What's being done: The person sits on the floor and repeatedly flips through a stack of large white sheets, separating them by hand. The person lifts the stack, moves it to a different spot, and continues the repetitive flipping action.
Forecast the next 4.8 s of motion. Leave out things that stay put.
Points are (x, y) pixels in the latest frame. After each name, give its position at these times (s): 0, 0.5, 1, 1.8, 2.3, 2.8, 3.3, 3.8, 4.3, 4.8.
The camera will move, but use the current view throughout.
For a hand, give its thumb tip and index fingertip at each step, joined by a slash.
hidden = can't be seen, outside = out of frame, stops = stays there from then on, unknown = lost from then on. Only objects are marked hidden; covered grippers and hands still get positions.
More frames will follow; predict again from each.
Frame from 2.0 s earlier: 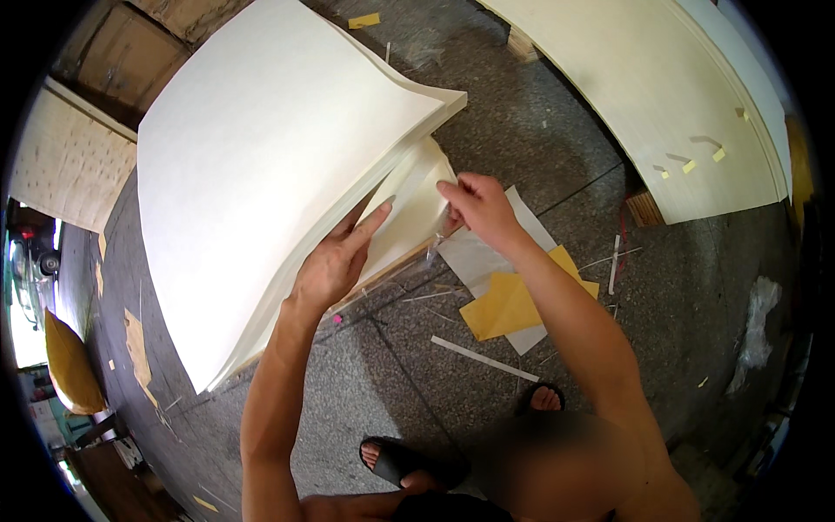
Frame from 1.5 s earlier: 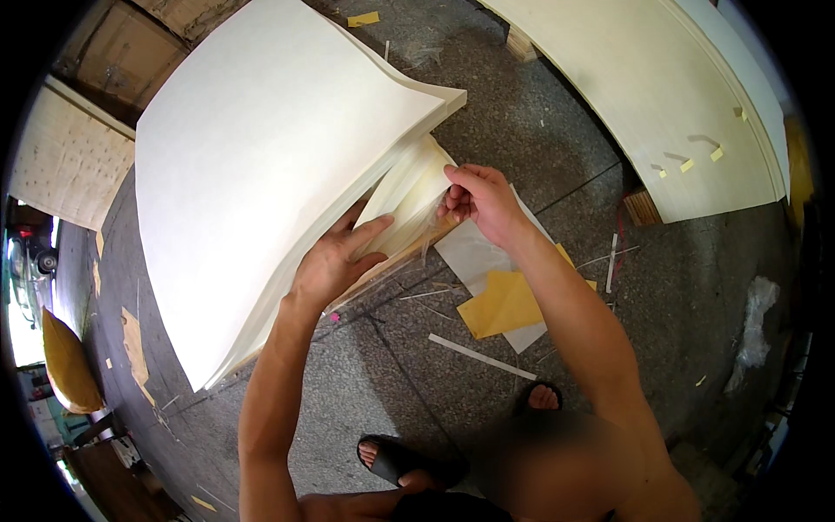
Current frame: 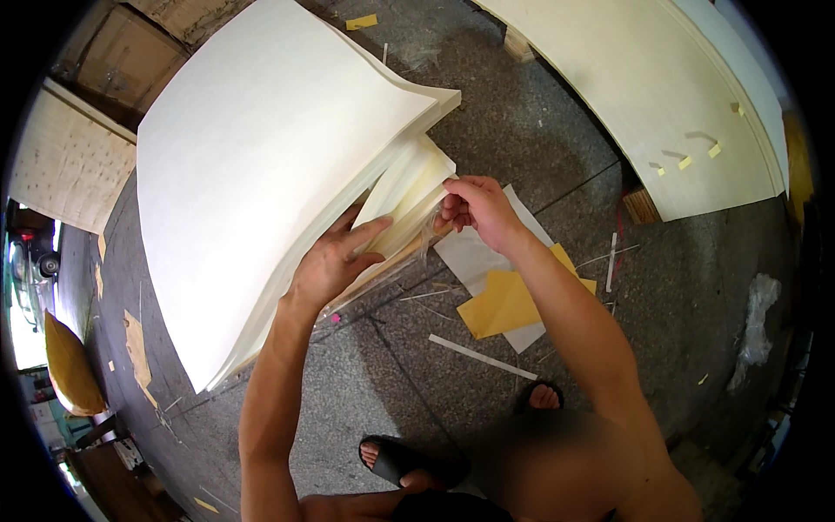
stack of large white sheets: (273, 175) (272, 173) (271, 175) (272, 173) (259, 165) (239, 176) (243, 193) (254, 186) (233, 161) hidden
left hand: (379, 261)/(390, 220) (369, 247)/(388, 220) (379, 261)/(388, 222) (374, 261)/(386, 219) (379, 261)/(392, 223) (435, 321)/(433, 282) (407, 301)/(391, 255) (421, 299)/(404, 250) (419, 318)/(398, 279) (372, 378)/(368, 338)
right hand: (448, 180)/(452, 203) (447, 173)/(455, 198) (444, 171)/(448, 196) (442, 164)/(442, 193) (408, 195)/(392, 202) (409, 193)/(400, 198) (424, 193)/(427, 190) (420, 195)/(421, 191) (409, 247)/(411, 237) (537, 256)/(537, 232)

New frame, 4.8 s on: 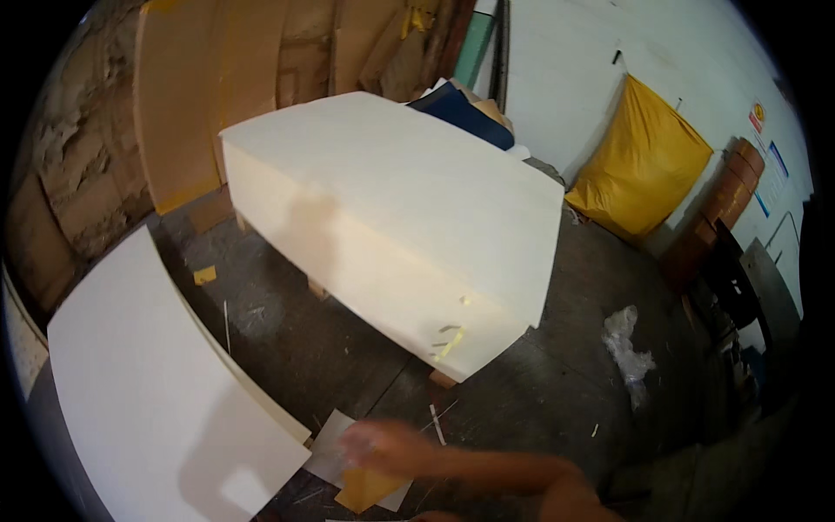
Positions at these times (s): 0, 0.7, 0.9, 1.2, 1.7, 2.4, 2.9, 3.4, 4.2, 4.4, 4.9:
stack of large white sheets: (404, 202) (424, 187) (431, 201) (423, 201) (396, 200) (401, 198) (411, 199) (411, 208) (442, 206) stops
left hand: outside/(287, 519) (411, 290)/(400, 312) (407, 311)/(393, 344) (410, 306)/(398, 341) (429, 315)/(409, 351) (383, 283)/(352, 305) (455, 344)/(443, 376) (476, 362)/(471, 380) (707, 287)/(701, 303) (693, 316)/(687, 327) (470, 481)/(442, 479)
right hand: (353, 448)/(351, 435) (484, 278)/(499, 258) (481, 298)/(494, 279) (478, 308)/(486, 286) (568, 217)/(566, 202) (540, 192)/(537, 195) (540, 186)/(537, 199) (542, 196)/(539, 205) (684, 256)/(682, 260) (660, 262)/(658, 270) (566, 190)/(556, 186)

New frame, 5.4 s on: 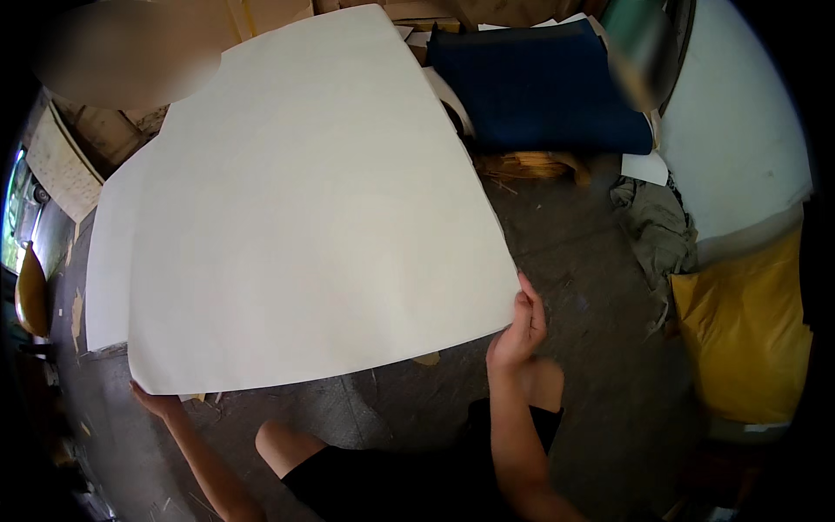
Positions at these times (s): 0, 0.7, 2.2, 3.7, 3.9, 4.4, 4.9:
stack of large white sheets: (313, 209) (313, 205) (314, 195) (306, 192) stops
left hand: (132, 380)/(139, 359) (136, 369)/(134, 357) (417, 351)/(416, 306) (426, 341)/(419, 302) stops
right hand: (522, 295)/(518, 275) (508, 309)/(519, 289) (517, 298)/(502, 296) (487, 276)/(506, 282) (485, 277)/(505, 280) (487, 253)/(489, 271) (481, 270)/(476, 271)

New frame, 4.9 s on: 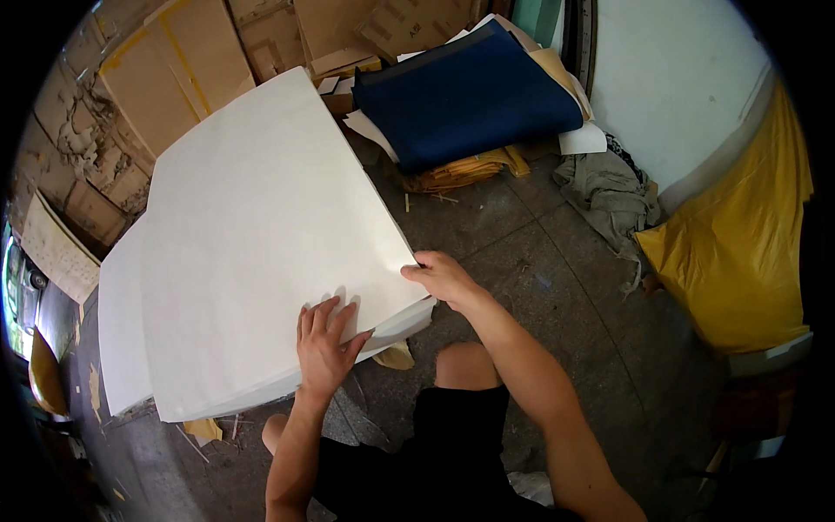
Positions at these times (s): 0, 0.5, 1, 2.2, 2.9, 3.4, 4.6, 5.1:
stack of large white sheets: (267, 243) (269, 243) (263, 245) (230, 252) (263, 247) (271, 243) (269, 251) (258, 256)
left hand: (364, 335)/(350, 306) (368, 330)/(353, 301) (373, 331)/(354, 301) (157, 415)/(161, 397) (145, 415)/(146, 406) (350, 355)/(346, 322) (343, 324)/(345, 313) (330, 316)/(337, 307)
right hand: (402, 270)/(403, 273) (423, 252)/(428, 263) (414, 258)/(415, 274) (460, 256)/(445, 251) (442, 273)/(433, 268) (423, 311)/(438, 284) (424, 283)/(449, 301) (381, 265)/(395, 275)

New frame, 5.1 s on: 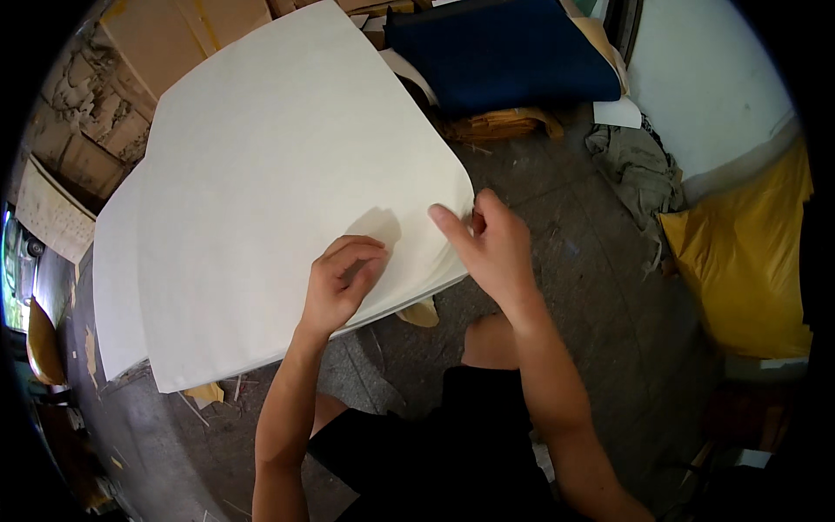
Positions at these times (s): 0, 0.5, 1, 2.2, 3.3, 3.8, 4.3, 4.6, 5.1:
stack of large white sheets: (290, 189) (296, 195) (299, 193) (300, 189) (305, 188) stops
left hand: (374, 267)/(383, 256) (399, 298)/(391, 249) (393, 294)/(390, 253) (397, 300)/(388, 258) (393, 289)/(386, 252) (404, 298)/(394, 255) (394, 288)/(391, 258) (400, 300)/(389, 257) (398, 286)/(395, 254)
right hand: (449, 208)/(459, 222) (465, 183)/(484, 218) (467, 189)/(474, 223) (465, 188)/(467, 215) (471, 192)/(476, 225) stops

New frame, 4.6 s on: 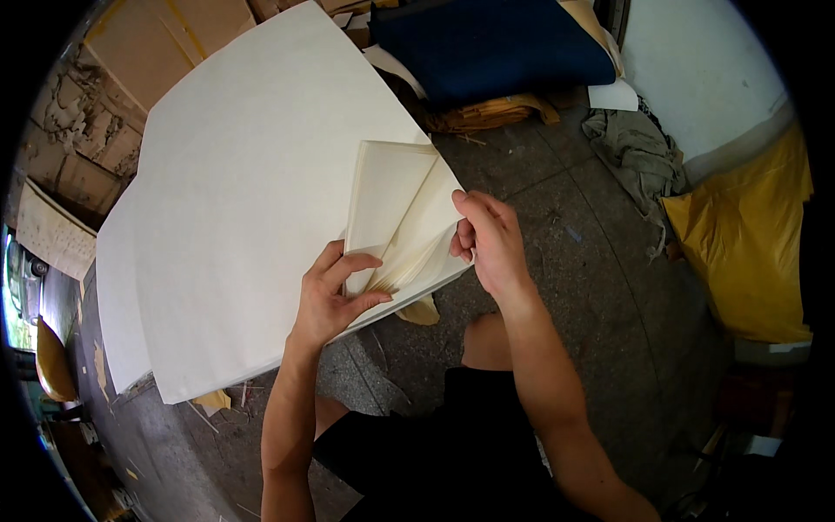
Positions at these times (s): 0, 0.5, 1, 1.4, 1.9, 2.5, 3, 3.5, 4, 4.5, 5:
left hand: (390, 304)/(375, 261) (386, 290)/(380, 257) (380, 283)/(376, 257) (393, 303)/(377, 264) (384, 294)/(380, 263) (386, 296)/(379, 259) (390, 299)/(385, 259) (372, 278)/(372, 251) (387, 298)/(378, 259) (394, 302)/(386, 260) (387, 298)/(380, 252)

